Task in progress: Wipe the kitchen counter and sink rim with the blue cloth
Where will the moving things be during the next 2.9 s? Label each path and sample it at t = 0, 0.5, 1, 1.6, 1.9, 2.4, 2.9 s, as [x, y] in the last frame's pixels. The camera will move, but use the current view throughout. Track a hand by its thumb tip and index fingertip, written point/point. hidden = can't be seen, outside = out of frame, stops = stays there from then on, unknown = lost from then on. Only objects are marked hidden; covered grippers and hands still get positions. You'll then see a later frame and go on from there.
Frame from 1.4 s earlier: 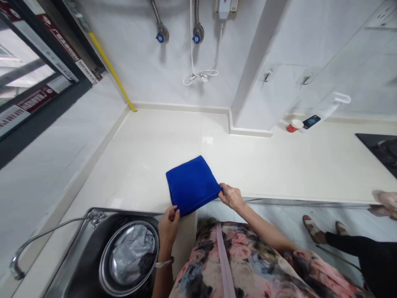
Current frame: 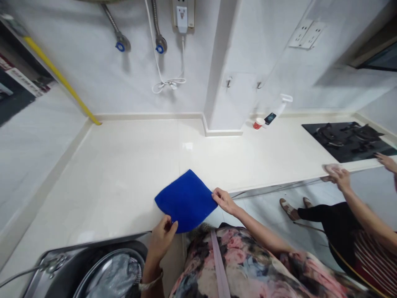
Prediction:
blue cloth: [186, 201] [207, 178] [213, 170] [210, 171] [224, 171] [254, 154] [223, 153]
left hand: [176, 222]/[169, 229] [187, 182]/[180, 185] [197, 180]/[192, 184] [159, 175]/[146, 173] [160, 178]/[147, 172] unknown
right hand: [210, 193]/[214, 198] [234, 159]/[235, 164] [235, 174]/[235, 180] [195, 171]/[195, 160] [214, 172]/[213, 162] [245, 152]/[248, 145] [210, 152]/[214, 144]

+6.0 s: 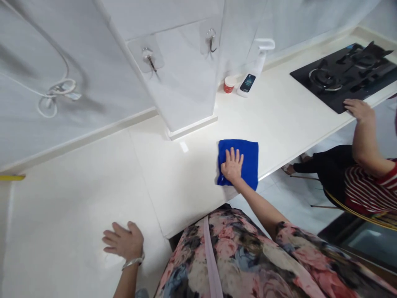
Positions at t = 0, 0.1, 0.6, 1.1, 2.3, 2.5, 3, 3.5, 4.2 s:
blue cloth: [238, 164] [229, 168] [207, 190] [271, 161] [164, 201] [163, 194] [149, 162] [149, 136] [159, 156]
right hand: [223, 162]/[226, 150] [213, 169]/[216, 155] [206, 197]/[198, 184] [259, 159]/[267, 151] [190, 198]/[183, 196] [197, 196]/[190, 194] [228, 188]/[219, 180] stops

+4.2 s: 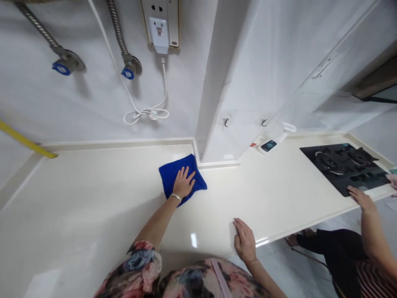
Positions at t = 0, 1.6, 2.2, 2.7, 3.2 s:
blue cloth: [182, 179] [179, 160] [180, 156] [157, 172] [68, 262]
left hand: [194, 180]/[195, 172] [190, 158]/[191, 152] [188, 153]/[191, 146] [164, 170]/[163, 162] [83, 240]/[69, 236]

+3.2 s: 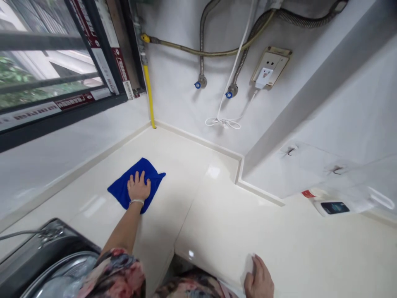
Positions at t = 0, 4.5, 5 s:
blue cloth: [136, 185] [224, 214] [223, 216]
left hand: [148, 179]/[143, 172] [225, 229]/[236, 227] unknown

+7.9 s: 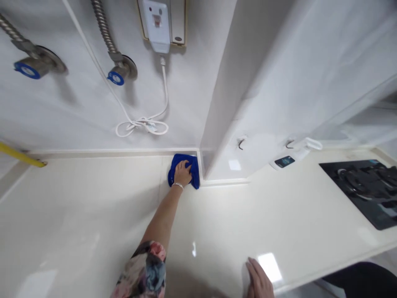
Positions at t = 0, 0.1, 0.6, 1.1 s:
blue cloth: [184, 171] [186, 175] [213, 245] [228, 217]
left hand: [190, 173]/[193, 166] [190, 180]/[194, 173] [221, 256]/[224, 241] [236, 223]/[237, 211]

